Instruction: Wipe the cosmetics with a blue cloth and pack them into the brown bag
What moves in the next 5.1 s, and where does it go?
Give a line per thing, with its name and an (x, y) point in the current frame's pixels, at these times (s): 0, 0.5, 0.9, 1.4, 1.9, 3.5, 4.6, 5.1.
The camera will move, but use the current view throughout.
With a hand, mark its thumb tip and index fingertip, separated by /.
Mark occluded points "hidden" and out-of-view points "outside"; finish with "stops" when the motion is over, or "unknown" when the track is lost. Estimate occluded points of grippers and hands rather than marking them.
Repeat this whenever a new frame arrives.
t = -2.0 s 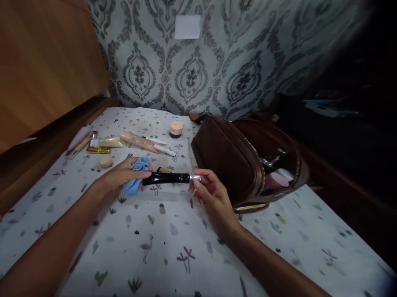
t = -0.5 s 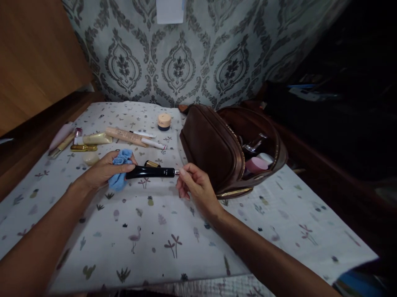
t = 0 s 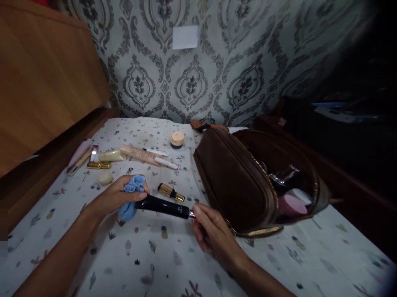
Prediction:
blue cloth: (131, 198) (156, 208) (188, 235) (228, 253) (282, 245) (276, 239) (287, 241) (238, 237)
black tube with silver cap: (165, 207) (168, 194) (174, 191) (296, 254) outside hidden hidden hidden
left hand: (146, 194)/(144, 193) (159, 180)/(160, 182) (203, 213)/(189, 200) (249, 256)/(242, 240) (261, 229)/(300, 210) (262, 233)/(282, 204) (254, 218)/(302, 204) (231, 225)/(251, 206)
right hand: (192, 205)/(196, 228) (197, 212)/(189, 228) (214, 223)/(192, 223) outside/(363, 252) unknown

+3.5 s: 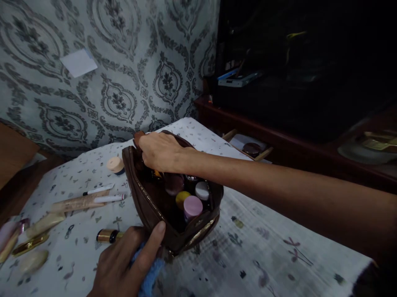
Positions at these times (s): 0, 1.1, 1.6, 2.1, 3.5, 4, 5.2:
blue cloth: (151, 274) (151, 277) (125, 289) (93, 241) (16, 264) (60, 246) hidden
cream tube with white cap: (43, 225) (43, 225) (43, 225) (43, 225) (39, 225) (74, 231) (75, 258)
left hand: (157, 262)/(155, 226) (138, 255)/(157, 225) (122, 273)/(137, 239) (89, 243)/(97, 223) (25, 235)/(28, 233) (62, 243)/(66, 233) (58, 258)/(67, 257)
right hand: (147, 155)/(141, 152) (144, 139)/(150, 148) unknown

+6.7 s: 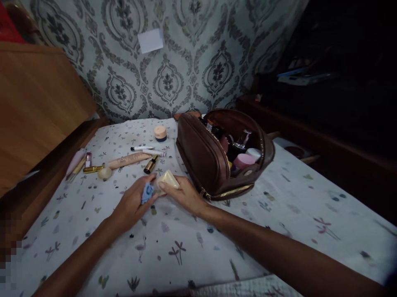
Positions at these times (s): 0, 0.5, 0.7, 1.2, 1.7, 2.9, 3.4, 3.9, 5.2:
blue cloth: (147, 193) (149, 193) (150, 192) (167, 189) (166, 191) (155, 184) (154, 186) (153, 184) (147, 183)
cream tube with white cap: (166, 181) (164, 174) (165, 174) (169, 172) (166, 175) (163, 185) (164, 183) (162, 183) (158, 182)
left hand: (154, 193)/(155, 175) (157, 171)/(158, 178) (154, 171)/(157, 172) (159, 186)/(165, 184) (159, 189)/(172, 180) (151, 179)/(155, 175) (153, 180)/(158, 173) (160, 188)/(158, 177) (155, 187)/(152, 175)
right hand: (160, 183)/(164, 190) (162, 182)/(160, 176) (166, 177)/(160, 170) (175, 163)/(167, 176) (170, 168)/(165, 182) (165, 196)/(165, 182) (165, 190)/(167, 182) (166, 184)/(166, 172) (167, 186)/(161, 181)

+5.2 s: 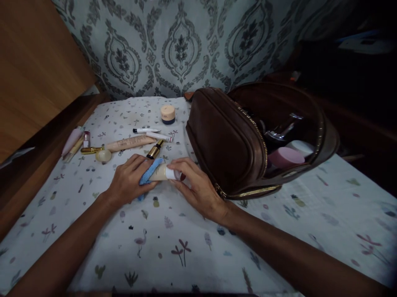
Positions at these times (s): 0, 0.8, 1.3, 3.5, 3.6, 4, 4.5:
blue cloth: (150, 172) (152, 174) (155, 177) hidden hidden (233, 129) (227, 133)
cream tube with white cap: (163, 172) (164, 174) (166, 178) hidden hidden (330, 82) hidden
right hand: (174, 179)/(167, 172) (170, 179)/(173, 160) (171, 174)/(182, 180) unknown

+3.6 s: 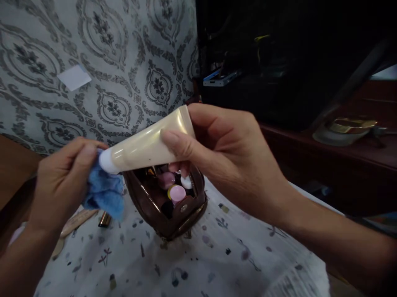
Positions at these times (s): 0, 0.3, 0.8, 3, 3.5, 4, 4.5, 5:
blue cloth: hidden (116, 203) (117, 205) hidden hidden (88, 164) (109, 181) (118, 183)
black tube with silver cap: hidden hidden hidden hidden hidden (124, 153) (130, 162) hidden
cream tube with white cap: (149, 145) (145, 162) hidden hidden hidden hidden hidden hidden
right hand: (158, 134)/(170, 150) (146, 155)/(155, 164) (135, 171)/(139, 174) unknown

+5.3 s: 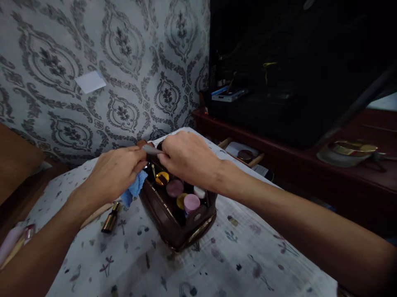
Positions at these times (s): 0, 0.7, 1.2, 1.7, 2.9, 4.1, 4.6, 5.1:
blue cloth: (134, 188) (136, 193) (136, 192) (139, 188) (143, 187) (130, 200) (133, 230) (105, 181)
makeup brush: (153, 151) (176, 154) stops
left hand: (142, 160)/(140, 168) (148, 163)/(143, 172) (148, 164)/(143, 173) (153, 163)/(148, 172) (159, 166)/(152, 169) (133, 176)/(133, 167) (133, 246)/(141, 228) (102, 181)/(106, 174)
right hand: (164, 152)/(166, 156) (188, 159)/(196, 170) (186, 164)/(185, 159) (186, 170)/(179, 167) (185, 172)/(181, 167) (207, 268)/(189, 267) (157, 282)/(148, 290) (125, 256)/(115, 254)

